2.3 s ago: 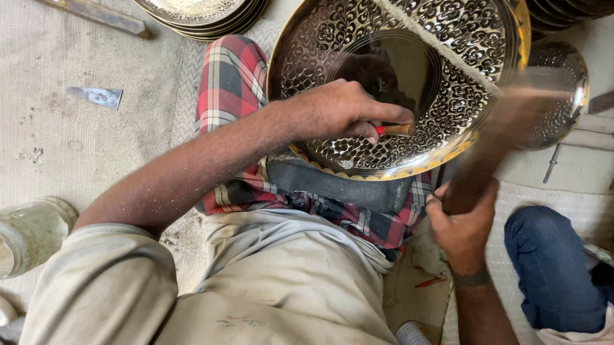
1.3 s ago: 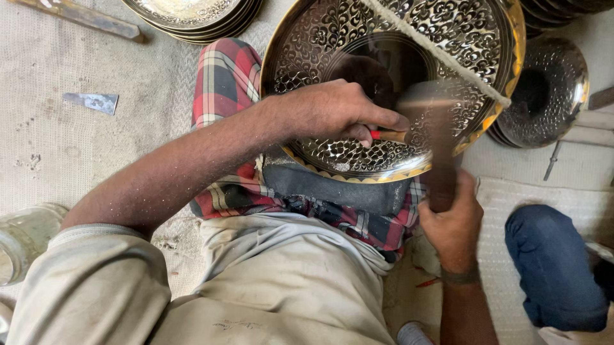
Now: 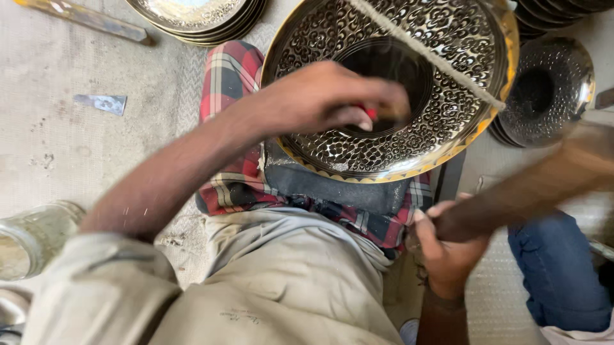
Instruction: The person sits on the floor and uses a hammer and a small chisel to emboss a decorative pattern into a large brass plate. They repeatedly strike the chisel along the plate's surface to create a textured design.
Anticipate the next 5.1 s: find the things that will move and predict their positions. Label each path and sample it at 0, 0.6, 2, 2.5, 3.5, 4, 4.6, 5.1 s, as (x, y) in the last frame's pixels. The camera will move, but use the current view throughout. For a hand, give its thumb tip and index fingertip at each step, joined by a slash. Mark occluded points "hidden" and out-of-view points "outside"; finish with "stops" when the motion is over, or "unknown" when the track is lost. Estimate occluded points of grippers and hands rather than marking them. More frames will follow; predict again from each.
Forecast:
wooden mallet bar: (523, 192) (458, 150) (396, 134) (425, 106) (418, 107) (409, 147) (411, 148) (398, 136)
small chisel with red band: (374, 113) (311, 139) (309, 138) (316, 138) (316, 136) stops
left hand: (367, 126)/(406, 98) (319, 148)/(307, 120) (314, 146)/(307, 121) (320, 151)/(314, 122) (319, 149)/(315, 119) (321, 148)/(318, 117) (320, 149)/(319, 119) (324, 145)/(318, 118)
right hand: (420, 215)/(464, 198) (409, 194)/(444, 159) (428, 176)/(417, 113) (434, 156)/(459, 89) (428, 158)/(447, 88) (432, 176)/(421, 120) (444, 180)/(424, 126) (419, 181)/(421, 118)

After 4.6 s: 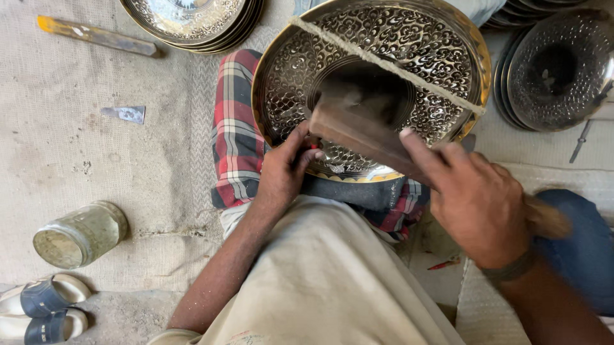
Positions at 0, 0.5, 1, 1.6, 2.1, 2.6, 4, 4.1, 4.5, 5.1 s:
wooden mallet bar: (403, 153) (389, 142) (396, 137) (403, 151) (396, 132) (396, 119) (420, 115) (407, 146) (409, 144) (408, 152)
left hand: (315, 154)/(312, 125) (319, 150)/(310, 125) (316, 149)/(310, 121) (317, 150)/(311, 122) (319, 150)/(313, 121) (319, 149)/(315, 119) (323, 150)/(319, 120) stops
right hand: (441, 184)/(414, 133) (414, 184)/(409, 126) (424, 181)/(421, 119) (439, 178)/(404, 129) (428, 168)/(411, 116) (429, 167)/(421, 112) (433, 169)/(450, 104) (436, 179)/(422, 126) (434, 187)/(427, 124) (436, 192)/(423, 133)

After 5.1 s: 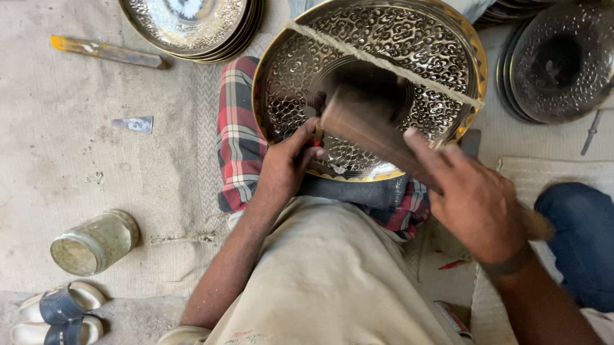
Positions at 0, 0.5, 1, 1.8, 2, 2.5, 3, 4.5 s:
wooden mallet bar: (403, 153) (478, 133) (516, 123) (526, 124) (527, 178) (506, 170) (521, 136) hidden
small chisel with red band: (318, 139) (220, 119) (300, 128) (239, 123) (259, 135) (302, 141) (270, 131) (254, 147)
left hand: (320, 152)/(315, 122) (240, 125)/(213, 102) (311, 141)/(294, 110) (253, 127)/(230, 106) (271, 144)/(249, 117) (311, 153)/(299, 120) (285, 139)/(268, 110) (264, 152)/(256, 132)
right hand: (433, 193)/(416, 134) (421, 164)/(464, 143) (450, 150)/(503, 130) (454, 153)/(500, 139) (442, 180)/(483, 167) (413, 187)/(449, 174) (456, 168)/(503, 157) (437, 197)/(443, 193)

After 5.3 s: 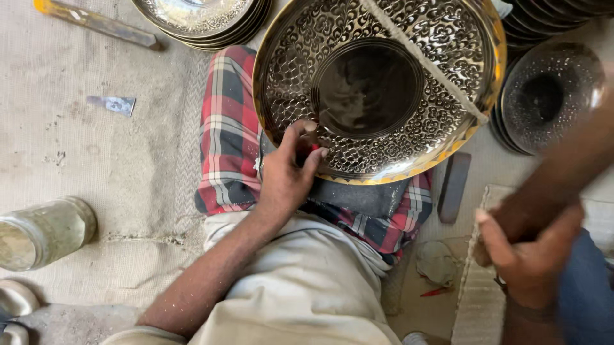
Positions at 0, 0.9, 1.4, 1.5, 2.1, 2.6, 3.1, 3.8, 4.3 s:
wooden mallet bar: (552, 182) (416, 145) (413, 142) (412, 127) (503, 191) (454, 202) (461, 188) (449, 187) (536, 212)
small chisel with red band: (313, 142) (312, 145) (315, 142) (315, 139) (366, 110) (412, 141) (410, 142) (409, 143) (412, 138)
left hand: (323, 152)/(309, 124) (321, 154)/(309, 126) (321, 154)/(311, 122) (322, 153)/(313, 124) (362, 129)/(374, 84) (397, 151)/(438, 137) (396, 148)/(435, 137) (393, 149)/(432, 140) (397, 148)/(432, 130)
right hand: (487, 221)/(560, 192) (459, 174)/(424, 122) (471, 170)/(430, 124) (453, 182)/(440, 109) (443, 224)/(480, 209) (438, 217)/(473, 211) (450, 206)/(481, 192) (443, 210)/(473, 197) (460, 211)/(493, 205)

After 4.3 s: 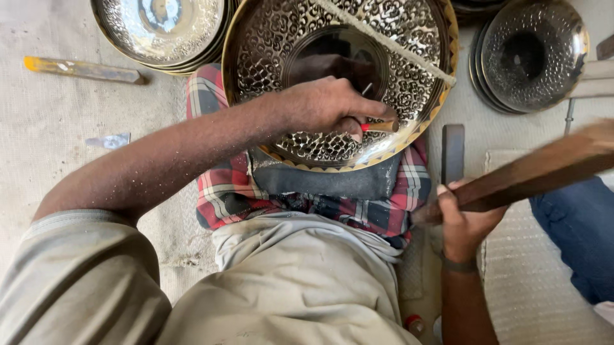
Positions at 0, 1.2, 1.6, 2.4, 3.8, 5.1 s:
wooden mallet bar: (518, 179) (469, 162) (419, 173) (430, 172) (458, 156) (446, 159)
small chisel with red band: (373, 127) (348, 141) (348, 141) (344, 142) (344, 136) (346, 132)
left hand: (361, 140)/(391, 115) (331, 154)/(360, 124) (337, 156)/(363, 125) (334, 153)/(361, 129) (336, 150)/(361, 121) (336, 146)/(359, 114)
right hand: (444, 192)/(474, 180) (422, 200)/(464, 165) (418, 211)/(445, 168) (413, 219)/(434, 173) (418, 198)/(440, 172) (424, 193)/(446, 158)

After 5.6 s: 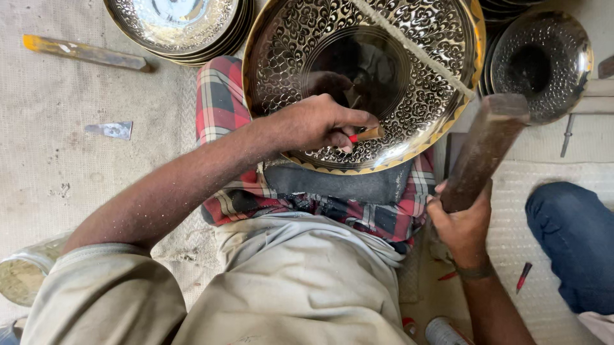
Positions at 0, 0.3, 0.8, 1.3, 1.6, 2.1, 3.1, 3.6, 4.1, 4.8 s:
wooden mallet bar: (478, 158) (436, 165) (448, 165) (422, 174) (474, 173) (443, 176) (436, 181) (429, 185) (425, 177) (504, 129)
small chisel with red band: (362, 136) (362, 137) (363, 134) (362, 142) (363, 140) (362, 141) (364, 142) (365, 143) (364, 140) (349, 124)
left hand: (352, 150)/(378, 122) (352, 151)/(381, 123) (354, 147)/(385, 121) (353, 156)/(385, 131) (351, 153)/(380, 130) (349, 151)/(383, 131) (353, 149)/(388, 138) (352, 150)/(389, 140) (354, 148)/(389, 133) (347, 142)/(352, 107)
right hand: (436, 199)/(458, 172) (438, 198)/(463, 169) (432, 208)/(455, 176) (424, 204)/(453, 178) (426, 202)/(450, 178) (428, 204)/(457, 183) (422, 206)/(447, 188) (417, 207)/(447, 186) (421, 206)/(440, 192) (449, 180)/(473, 136)

